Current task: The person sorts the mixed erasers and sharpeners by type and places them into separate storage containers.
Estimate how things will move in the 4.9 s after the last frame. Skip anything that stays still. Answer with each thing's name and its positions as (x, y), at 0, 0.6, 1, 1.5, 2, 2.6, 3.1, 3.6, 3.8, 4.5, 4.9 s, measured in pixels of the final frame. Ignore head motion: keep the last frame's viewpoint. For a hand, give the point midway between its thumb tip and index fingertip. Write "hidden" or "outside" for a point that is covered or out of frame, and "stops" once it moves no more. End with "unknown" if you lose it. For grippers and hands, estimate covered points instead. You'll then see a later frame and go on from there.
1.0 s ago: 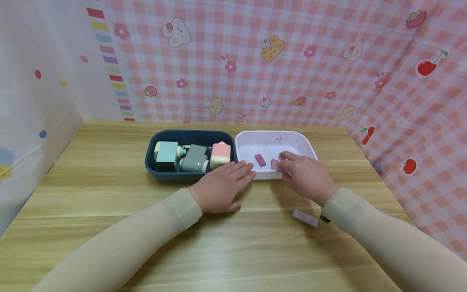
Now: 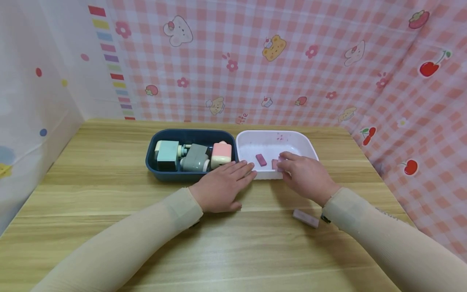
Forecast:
small light pink eraser: (281, 160) (280, 159) (278, 155) (277, 152) (275, 150) (275, 151) (273, 151) (271, 153) (269, 163) stops
right hand: (276, 167) (276, 166) (275, 164) (272, 160) (273, 158) (274, 156) (273, 158) (272, 159) (269, 160) (281, 164) (312, 196)

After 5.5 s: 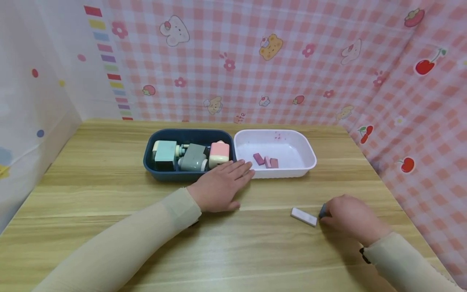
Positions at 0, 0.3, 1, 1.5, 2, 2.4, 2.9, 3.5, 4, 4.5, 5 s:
blue-gray cube eraser: (324, 212) (323, 212) (323, 212) (323, 211) (320, 186) (311, 170) (302, 160) (295, 153) (288, 148) (275, 145) (265, 145)
right hand: (318, 218) (320, 216) (319, 216) (319, 214) (313, 193) (308, 179) (301, 169) (294, 161) (287, 155) (275, 151) (266, 151)

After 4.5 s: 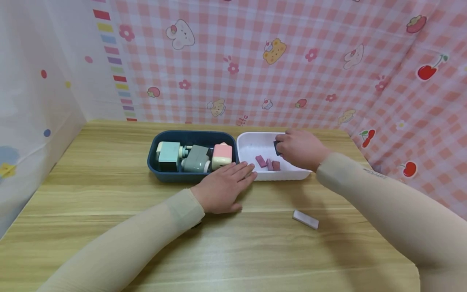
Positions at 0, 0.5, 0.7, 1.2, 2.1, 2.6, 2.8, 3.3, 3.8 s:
blue-gray cube eraser: (277, 148) (268, 147) (267, 147) (267, 157) stops
right hand: (277, 153) (269, 154) (268, 153) (268, 152) (289, 185) (305, 218) (303, 217) (299, 213) (298, 217)

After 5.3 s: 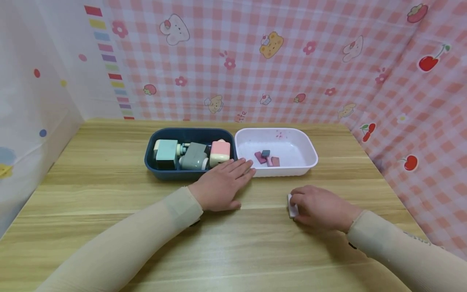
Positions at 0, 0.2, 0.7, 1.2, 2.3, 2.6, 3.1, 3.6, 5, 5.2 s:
long white eraser: (293, 206) (293, 206) (293, 207) (292, 207) (294, 186) (294, 180) (294, 170) (294, 159) (286, 143) (284, 142)
right hand: (290, 210) (290, 210) (289, 211) (289, 210) (290, 193) (290, 187) (291, 178) (291, 168) (285, 153) (283, 151)

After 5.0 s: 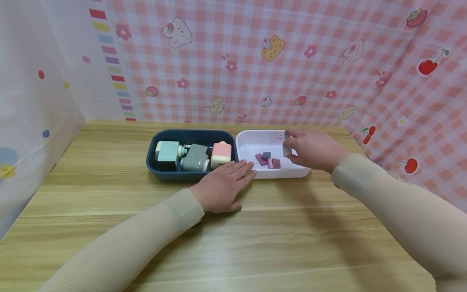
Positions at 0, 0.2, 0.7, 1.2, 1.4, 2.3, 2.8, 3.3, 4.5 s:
long white eraser: (287, 145) (284, 144) (280, 143) (274, 143) (272, 143) (264, 145) (263, 146) (261, 147) (257, 157)
right hand: (286, 155) (283, 153) (278, 152) (273, 151) (272, 152) (264, 151) stops

